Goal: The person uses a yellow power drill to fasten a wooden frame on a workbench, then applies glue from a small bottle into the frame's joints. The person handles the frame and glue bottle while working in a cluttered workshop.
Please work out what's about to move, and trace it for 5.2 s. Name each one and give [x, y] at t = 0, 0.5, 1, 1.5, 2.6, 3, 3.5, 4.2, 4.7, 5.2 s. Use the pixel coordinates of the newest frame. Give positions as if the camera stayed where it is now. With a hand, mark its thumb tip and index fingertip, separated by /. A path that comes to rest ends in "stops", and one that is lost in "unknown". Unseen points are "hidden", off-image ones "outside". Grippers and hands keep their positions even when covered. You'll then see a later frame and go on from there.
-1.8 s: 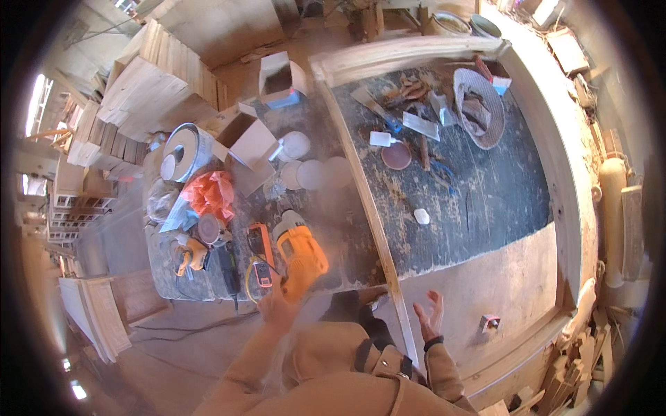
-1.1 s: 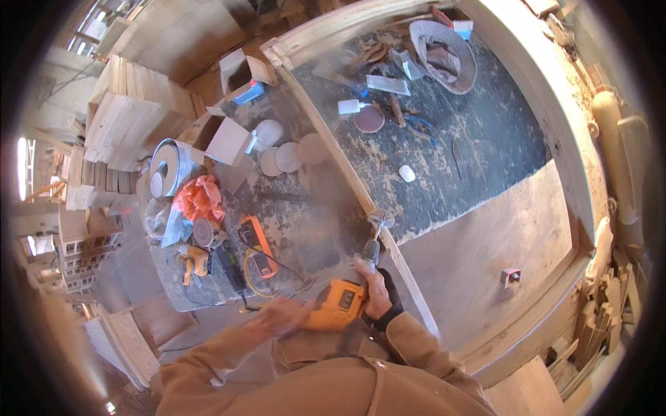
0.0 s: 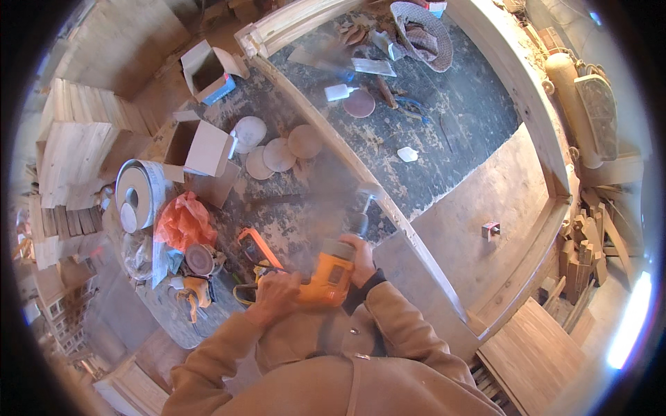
yellow power drill with sanding wheel: [332, 275] [331, 256] [338, 261] [338, 268] [314, 255] [299, 226] [302, 232] [282, 198] [277, 198] [266, 152]
left hand: [306, 295]/[295, 283] [291, 275]/[289, 268] [295, 273]/[294, 263] [302, 275]/[299, 267] [273, 266]/[272, 255] [258, 245]/[259, 237] [261, 248]/[262, 239] [248, 221]/[244, 214] [243, 223]/[239, 215] [232, 184]/[230, 174]
right hand: [345, 237]/[340, 239] [346, 217]/[341, 222] [354, 224]/[347, 225] [361, 235]/[352, 238] [334, 216]/[328, 218] [314, 186]/[310, 188] [321, 192]/[314, 195] [294, 158]/[290, 162] [286, 158]/[282, 163] [270, 112]/[268, 119]

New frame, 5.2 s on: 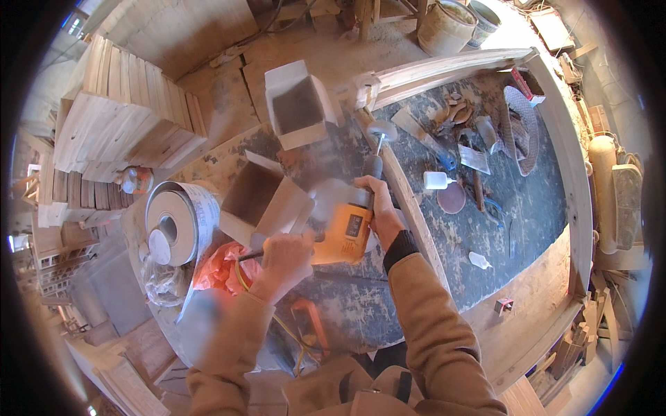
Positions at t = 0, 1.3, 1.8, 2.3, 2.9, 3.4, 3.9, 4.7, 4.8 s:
yellow power drill with sanding wheel: [349, 228] [361, 270] [333, 341] [330, 333] [354, 312] [367, 269] [374, 263] [383, 270] [383, 270]
long dark metal file: [364, 282] [364, 282] [364, 282] [364, 282] [401, 330] [466, 296] [451, 210] [420, 175] [419, 174]
left hand: [302, 254]/[303, 244] [314, 282]/[318, 267] [294, 362]/[297, 345] [306, 368]/[299, 352] [339, 353]/[327, 335] [352, 307]/[344, 290] [358, 298]/[352, 284] [427, 259]/[405, 240] [430, 230]/[403, 214]
right hand: [361, 180]/[354, 184] [379, 233]/[371, 231] [347, 297]/[336, 300] [391, 286]/[394, 277] [406, 330]/[408, 327] [466, 321]/[455, 324] [446, 237]/[448, 233] [431, 210]/[426, 181] [434, 210]/[428, 180]

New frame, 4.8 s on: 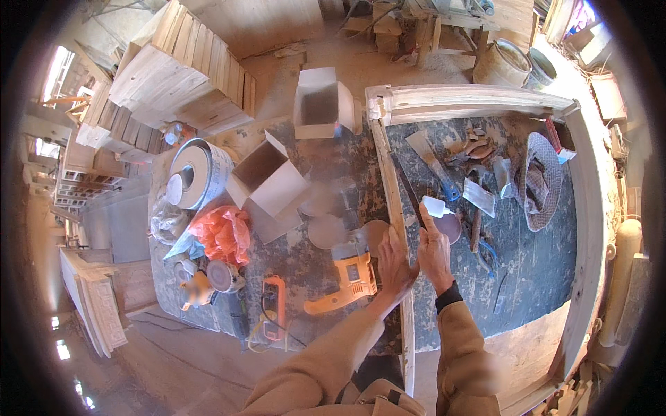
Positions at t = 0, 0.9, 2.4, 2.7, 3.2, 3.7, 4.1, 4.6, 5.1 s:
long dark metal file: [408, 190] [399, 172] [404, 172] [401, 171] [399, 176] [398, 172] [398, 169] [406, 180] [400, 175]
left hand: [415, 254]/[391, 230] [411, 245]/[386, 226] stops
right hand: [423, 234]/[424, 204] [413, 223]/[413, 195] [417, 224]/[417, 190] [411, 218]/[413, 191] [405, 215]/[406, 192] [405, 217]/[409, 186] [407, 208]/[407, 184] [415, 214]/[416, 191] [411, 216]/[412, 194]

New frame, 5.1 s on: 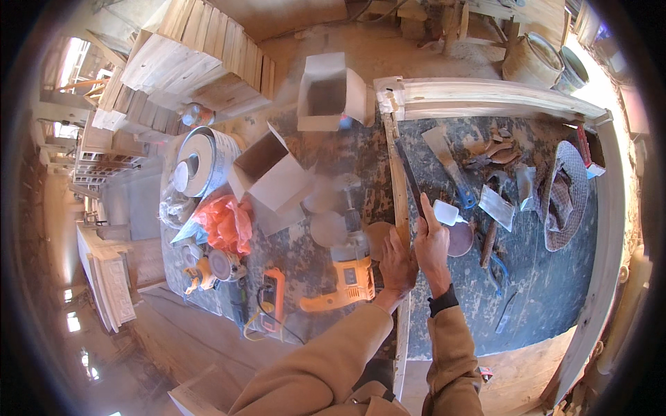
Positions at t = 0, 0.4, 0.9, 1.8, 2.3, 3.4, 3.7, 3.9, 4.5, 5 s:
long dark metal file: [409, 177] [410, 172] [399, 174] [399, 185] [418, 172] [409, 326] [385, 336] [374, 337] [368, 313] [366, 318]
left hand: [415, 247]/[393, 227] [415, 247]/[393, 226] [415, 247]/[392, 227] [413, 247]/[389, 228] [414, 248]/[390, 228] [415, 258]/[393, 234] [399, 279]/[391, 256] [354, 303]/[351, 280] [317, 303]/[317, 277] [318, 292]/[318, 265]
right hand: [420, 221]/[424, 197] [421, 214]/[425, 190] [414, 214]/[415, 192] [415, 216]/[414, 194] [423, 212]/[427, 189] [391, 360]/[401, 348] [374, 365]/[383, 356] [365, 368]/[369, 362] [362, 332]/[372, 323] [355, 344]/[361, 336]

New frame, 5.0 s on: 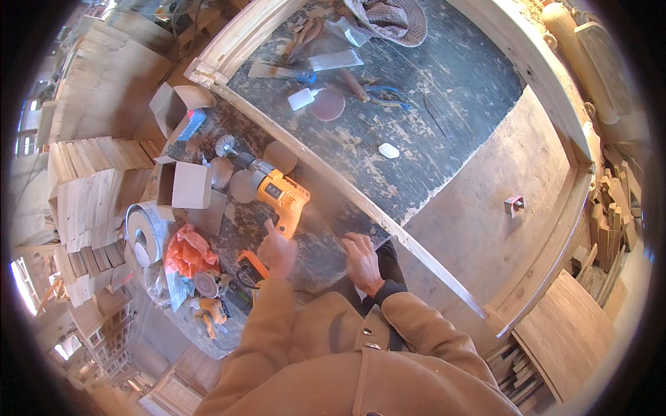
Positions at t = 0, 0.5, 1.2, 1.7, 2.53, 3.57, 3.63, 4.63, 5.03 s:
yellow power drill with sanding wheel: [281, 194] [256, 256] [226, 178] [217, 172] [208, 167] [206, 165] [205, 165] [214, 177] [210, 172]
left hand: [286, 242]/[267, 222] [263, 293]/[241, 269] [226, 224]/[222, 206] [219, 216]/[215, 209] [212, 221]/[206, 208] [211, 220]/[208, 208] [210, 220]/[206, 207] [223, 226]/[217, 216] [221, 225]/[215, 214]
right hand: [348, 253]/[344, 242] [266, 221]/[264, 216] [240, 152]/[246, 151] [232, 149]/[240, 147] [221, 148]/[230, 147] [222, 151]/[229, 149] [220, 149]/[227, 148] [228, 157]/[239, 150] [224, 155]/[235, 151]

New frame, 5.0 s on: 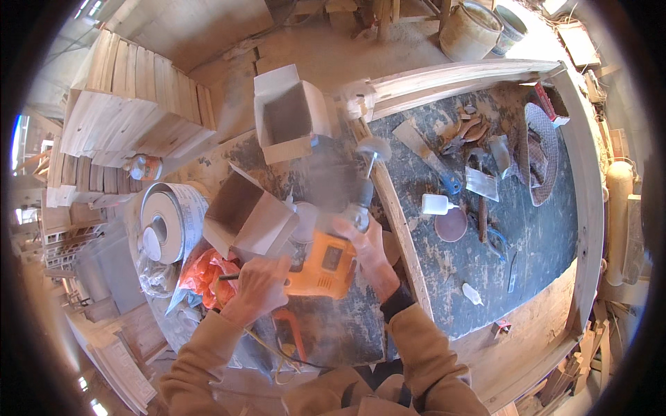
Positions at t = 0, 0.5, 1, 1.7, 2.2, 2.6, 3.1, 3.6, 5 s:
yellow power drill with sanding wheel: [329, 262] [331, 263] [329, 300] [345, 373] [353, 393] [358, 402] [358, 400] [353, 395] [357, 404]
left hand: [282, 286]/[282, 274] [281, 286]/[283, 275] [284, 315]/[284, 307] [302, 371]/[308, 367] [319, 388]/[324, 382] [317, 396]/[325, 390] [319, 394]/[325, 388] [317, 392]/[321, 386] [319, 403]/[333, 391]
right hand: [334, 223]/[340, 215] [335, 222]/[342, 215] [337, 267]/[347, 253] [364, 354]/[369, 347] [376, 381]/[379, 372] [383, 394]/[385, 385] [384, 393]/[386, 384] [380, 389]/[382, 379] [379, 395]/[384, 384]

